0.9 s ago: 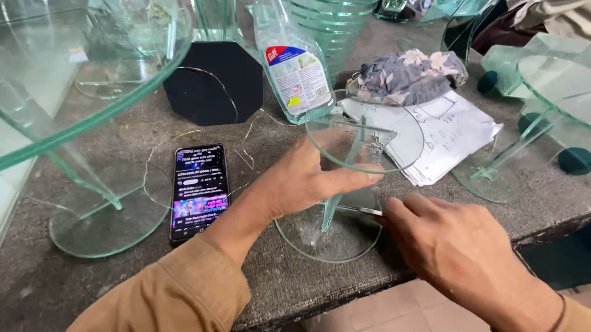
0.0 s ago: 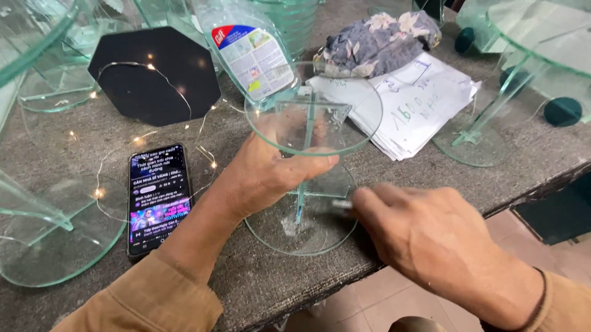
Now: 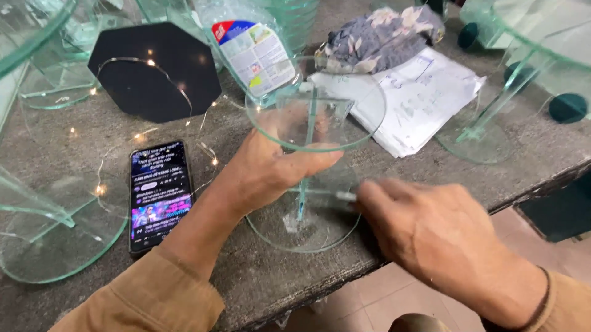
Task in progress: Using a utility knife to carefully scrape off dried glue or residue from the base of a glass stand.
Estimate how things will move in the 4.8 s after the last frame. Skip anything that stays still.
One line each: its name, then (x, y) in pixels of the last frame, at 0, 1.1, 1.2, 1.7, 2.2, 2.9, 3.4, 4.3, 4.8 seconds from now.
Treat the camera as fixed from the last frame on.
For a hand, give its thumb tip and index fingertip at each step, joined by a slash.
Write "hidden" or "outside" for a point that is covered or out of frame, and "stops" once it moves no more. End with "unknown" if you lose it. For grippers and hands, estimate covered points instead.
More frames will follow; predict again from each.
metal utility knife: (345, 196) (340, 204) (345, 205) (340, 202) (331, 206) (339, 222) (334, 219) (339, 210) (356, 216)
left hand: (338, 154)/(319, 152) (345, 144)/(316, 152) (341, 140)/(317, 152) (332, 161)/(324, 120) (332, 158)/(333, 139) (340, 151)/(324, 144) (341, 148)/(319, 154) (336, 158)/(333, 142) (341, 148)/(340, 132)
right hand: (370, 216)/(379, 213) (370, 219)/(374, 220) (367, 221)/(373, 220) (344, 221)/(369, 218) (348, 233)/(358, 223) (349, 232)/(379, 239) (343, 237)/(363, 238) (352, 228)/(376, 236) (365, 229)/(392, 239)

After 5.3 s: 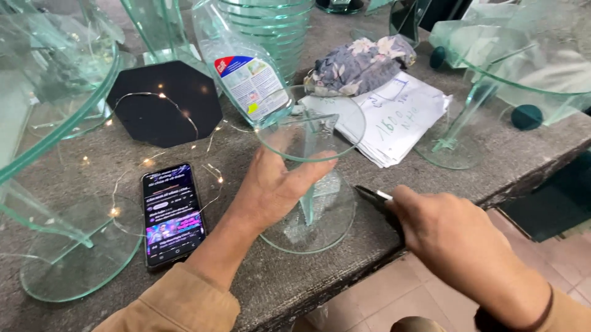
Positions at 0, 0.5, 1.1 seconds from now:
metal utility knife: (380, 196) (366, 160) (383, 162)
left hand: (331, 155)/(330, 143) (333, 167)/(325, 151) (326, 161)/(311, 164)
right hand: (392, 212)/(412, 219) (371, 176)/(386, 166) (343, 91)/(364, 67)

